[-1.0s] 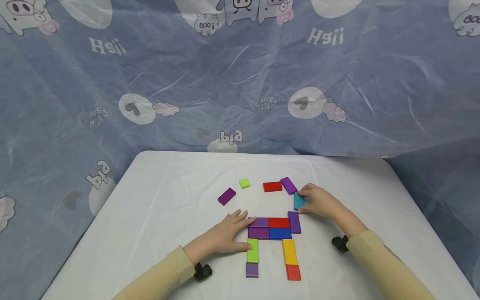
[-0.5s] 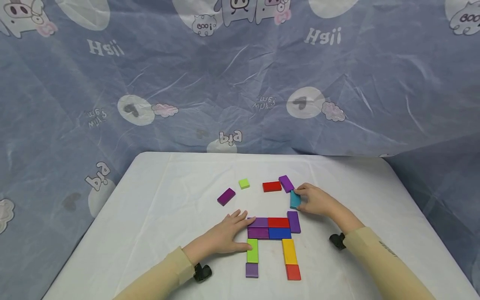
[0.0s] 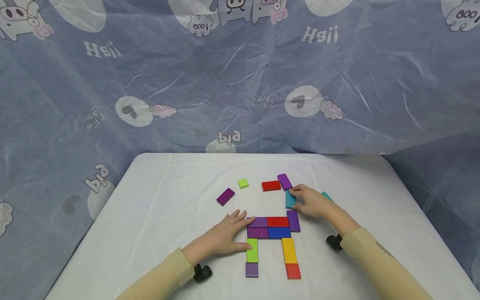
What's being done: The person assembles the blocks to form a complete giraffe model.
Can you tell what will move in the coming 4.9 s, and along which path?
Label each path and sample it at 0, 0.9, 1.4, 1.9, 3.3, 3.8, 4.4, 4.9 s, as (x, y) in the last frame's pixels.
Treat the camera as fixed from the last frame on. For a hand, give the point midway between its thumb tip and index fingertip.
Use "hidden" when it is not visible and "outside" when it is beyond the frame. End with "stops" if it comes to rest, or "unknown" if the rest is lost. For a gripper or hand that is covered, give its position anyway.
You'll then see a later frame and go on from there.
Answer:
right hand: (296, 198) (295, 201) (296, 204) (297, 205) (292, 180) (290, 182) (289, 181) (295, 180)

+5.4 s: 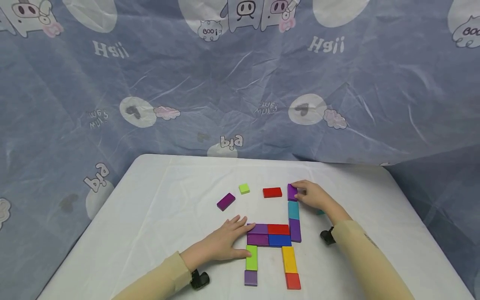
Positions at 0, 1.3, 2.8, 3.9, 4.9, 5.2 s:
red rectangular block: (272, 193) (272, 193) (271, 192) (299, 172) (294, 177) (293, 177)
right hand: (299, 190) (298, 191) (278, 193) (307, 174) (303, 179) (301, 180)

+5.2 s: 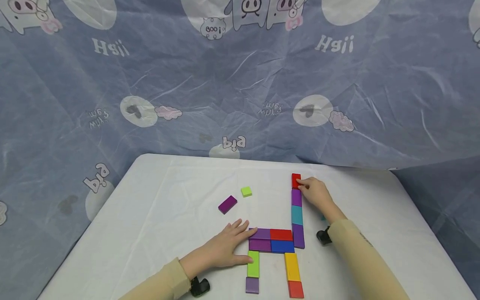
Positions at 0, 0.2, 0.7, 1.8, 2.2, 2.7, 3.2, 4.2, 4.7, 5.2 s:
small lime green square block: (246, 192) (246, 192) (246, 192) (246, 192) (246, 192) (247, 192) (253, 183) (311, 176) (307, 174) (300, 171)
right hand: (305, 183) (304, 184) (303, 186) (266, 185) (253, 190) (252, 192) (259, 184) (318, 177) (313, 176) (305, 175)

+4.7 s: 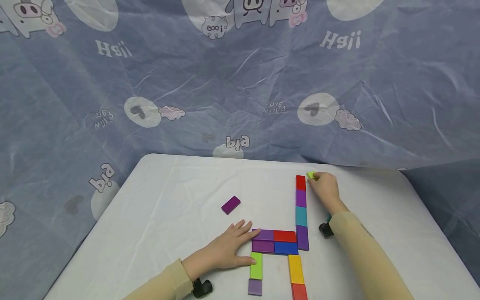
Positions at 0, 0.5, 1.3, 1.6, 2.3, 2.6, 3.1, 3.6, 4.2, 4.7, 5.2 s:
small lime green square block: (312, 174) (305, 172) (300, 172) stops
teal triangular block: (330, 217) (330, 217) (330, 217) (330, 217) (330, 217) (330, 217) (337, 216) (334, 214) (323, 187) (319, 177) (314, 174)
right hand: (318, 177) (310, 176) (307, 176) (308, 176) (319, 178) (328, 195) (336, 216) (338, 213) (330, 186) (326, 176) (322, 172)

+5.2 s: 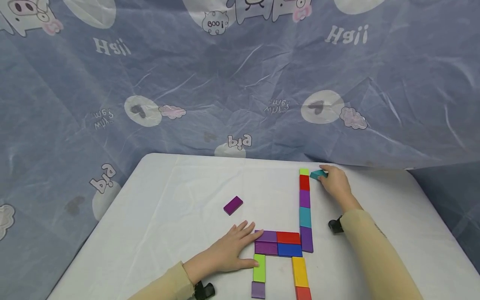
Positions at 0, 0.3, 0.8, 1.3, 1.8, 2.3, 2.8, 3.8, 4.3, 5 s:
right hand: (327, 171) (329, 172) (328, 171) (328, 171) (328, 171) (331, 171) (328, 198) (312, 220) (311, 220) unknown

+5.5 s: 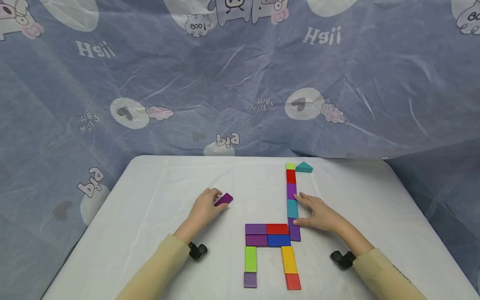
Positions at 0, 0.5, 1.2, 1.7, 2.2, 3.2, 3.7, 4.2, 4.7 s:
dark purple rectangular block: (224, 201) (224, 205) (230, 228) (233, 234) stops
left hand: (229, 201) (230, 206) (235, 233) (238, 239) (240, 240) (240, 240) (240, 239) (240, 237) (242, 233)

